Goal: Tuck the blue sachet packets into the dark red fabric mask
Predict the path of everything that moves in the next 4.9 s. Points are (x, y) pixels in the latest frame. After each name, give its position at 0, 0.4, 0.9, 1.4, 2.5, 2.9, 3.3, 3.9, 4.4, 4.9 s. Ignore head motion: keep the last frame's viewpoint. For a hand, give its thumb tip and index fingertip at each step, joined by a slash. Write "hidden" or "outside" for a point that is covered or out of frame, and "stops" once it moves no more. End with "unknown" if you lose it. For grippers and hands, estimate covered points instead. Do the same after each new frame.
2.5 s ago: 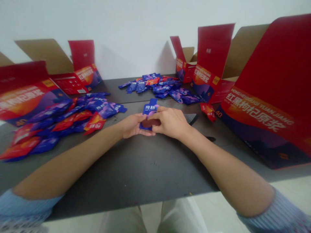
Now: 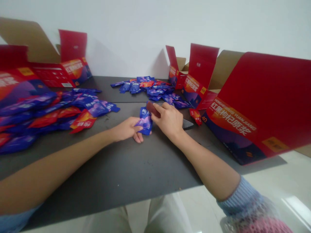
dark red fabric mask: (154, 109) (144, 124) (159, 109) (144, 130) (152, 123) (154, 115) (145, 133) (143, 126) (141, 129) (154, 114)
blue sachet packet: (145, 120) (146, 115) (148, 121) (144, 117) (145, 119) (144, 121) (145, 115) (139, 114) (142, 115) (140, 127)
left hand: (149, 130)/(148, 130) (147, 131)/(146, 132) (148, 131)/(147, 131) (146, 134)/(147, 129) (146, 135)/(148, 129) (146, 135)/(148, 129) (143, 138)/(149, 129) (139, 131)/(138, 132) (138, 112)/(132, 128) (145, 112)/(149, 135)
right hand: (154, 113)/(153, 106) (144, 128)/(142, 124) (157, 112)/(157, 108) (143, 132)/(139, 126) (149, 121)/(151, 116) (151, 118)/(153, 114) (144, 136)/(147, 132) (138, 128)/(140, 122) (136, 129)/(139, 117) (149, 115)/(155, 108)

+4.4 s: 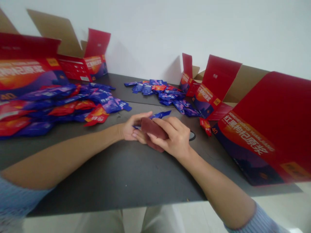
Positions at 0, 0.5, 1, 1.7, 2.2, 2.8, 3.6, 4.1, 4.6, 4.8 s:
dark red fabric mask: (155, 132) (167, 119) (144, 138) (138, 146) (162, 126) (159, 133) (146, 140) (162, 124) (144, 152) (144, 153)
blue sachet packet: (156, 118) (152, 129) (143, 129) (143, 124) (147, 126) (146, 128) (147, 117) (145, 123) stops
left hand: (152, 114)/(144, 130) (158, 115)/(160, 139) (153, 116)/(159, 125) (150, 110)/(157, 108) (151, 111)/(162, 114) (152, 113)/(159, 122) (145, 104)/(159, 114) (145, 104)/(160, 111) (139, 102)/(156, 111) (141, 102)/(157, 113)
right hand: (150, 132)/(153, 120) (162, 119)/(169, 113) (144, 141)/(145, 134) (144, 148)/(145, 144) (160, 125)/(163, 120) (160, 127)/(161, 125) (146, 134)/(147, 120) (161, 119)/(164, 111) (142, 145)/(144, 143) (142, 149)/(145, 146)

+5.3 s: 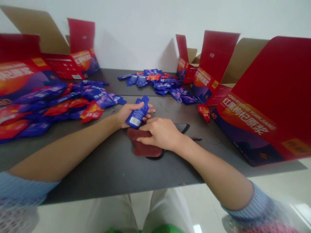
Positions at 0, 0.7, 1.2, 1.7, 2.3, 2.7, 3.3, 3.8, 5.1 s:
dark red fabric mask: (144, 143) (154, 126) (157, 122) (156, 123) (151, 124) (149, 125) (147, 125) (148, 126) (155, 140)
left hand: (143, 103)/(152, 105) (143, 108)/(144, 101) (97, 88)/(66, 64) (102, 92)/(81, 73) (136, 98)/(132, 86) (146, 87)/(145, 79) (140, 83)/(134, 79) (135, 80)/(135, 78) (143, 110)/(143, 105)
right hand: (139, 137)/(143, 135) (149, 118)/(155, 119) (152, 115)/(160, 117) (152, 115)/(160, 117) (148, 117)/(157, 118) (147, 119)/(154, 118) (146, 118)/(153, 117) (146, 119)/(152, 117) (151, 136)/(153, 128)

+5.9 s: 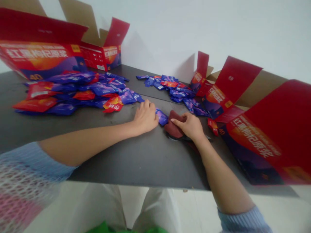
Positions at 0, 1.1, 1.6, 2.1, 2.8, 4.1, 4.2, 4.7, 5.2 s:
dark red fabric mask: (175, 125) (189, 111) (157, 124) (170, 116) (161, 123) (173, 121) (174, 120) (159, 124) (172, 113)
blue sachet packet: (161, 117) (162, 120) (160, 117) (158, 123) (159, 118) (159, 121) (159, 122) (159, 115) (160, 121)
left hand: (156, 115)/(154, 110) (159, 127)/(164, 111) (152, 130)/(164, 112) (152, 130)/(162, 111) (152, 131)/(163, 111) (152, 131)/(162, 111) (153, 131)/(163, 112) (152, 131)/(162, 110) (154, 131)/(161, 108)
right hand: (172, 120)/(179, 120) (186, 110)/(193, 105) (160, 132)/(156, 124) (171, 117)/(165, 113) (161, 126)/(157, 124) (172, 120)/(169, 125) (174, 118)/(170, 122) (162, 126)/(151, 126) (177, 117)/(168, 110)

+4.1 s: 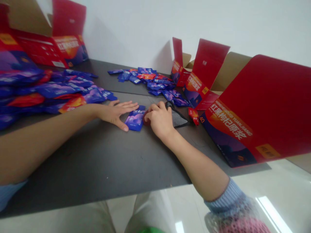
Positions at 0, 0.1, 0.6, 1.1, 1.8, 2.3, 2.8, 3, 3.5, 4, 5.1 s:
dark red fabric mask: (150, 116) (151, 115) (133, 122) (149, 107) (135, 117) (153, 107) (134, 117) (149, 110) (149, 105) (135, 119) (137, 114)
blue sachet packet: (136, 118) (137, 119) (136, 112) (137, 118) (136, 122) (139, 119) (136, 121) (138, 119) (140, 104) (140, 105) (133, 119)
left hand: (129, 130)/(140, 106) (129, 130)/(140, 107) (129, 130)/(139, 106) (130, 130)/(138, 104) (130, 131)/(138, 103) (129, 131)/(138, 104) (130, 130)/(138, 105) (130, 130)/(137, 105) (137, 112)/(138, 100) (135, 109)/(141, 109) (134, 113)/(141, 109)
right hand: (148, 115)/(146, 121) (150, 113)/(148, 118) (136, 124)/(124, 126) (154, 111)/(145, 105) (139, 122)/(127, 123) (157, 109)/(152, 101) (135, 126)/(127, 118) (148, 114)/(144, 105) (152, 103)/(148, 96) (133, 118)/(128, 105) (135, 121)/(130, 116)

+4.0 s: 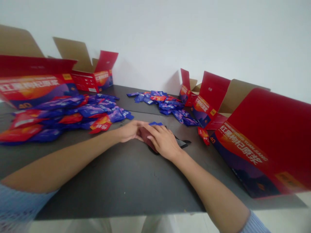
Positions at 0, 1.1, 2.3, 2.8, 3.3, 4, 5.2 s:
dark red fabric mask: (149, 137) (151, 133) (149, 137) (165, 130) (164, 124) (161, 129) (163, 130)
blue sachet packet: (154, 125) (146, 137) (144, 137) (153, 136) (152, 133) (150, 126) (153, 135)
left hand: (149, 129)/(154, 128) (148, 132)/(154, 128) (150, 129)/(154, 130) (149, 135)/(153, 128) (149, 134)/(154, 129) (146, 128)/(147, 118) (147, 133)/(154, 132)
right hand: (148, 137)/(144, 125) (149, 139)/(145, 134) (147, 142)/(143, 134) (161, 133)/(159, 128) (162, 127)/(159, 120) (157, 130)/(157, 129) (160, 129)/(160, 127)

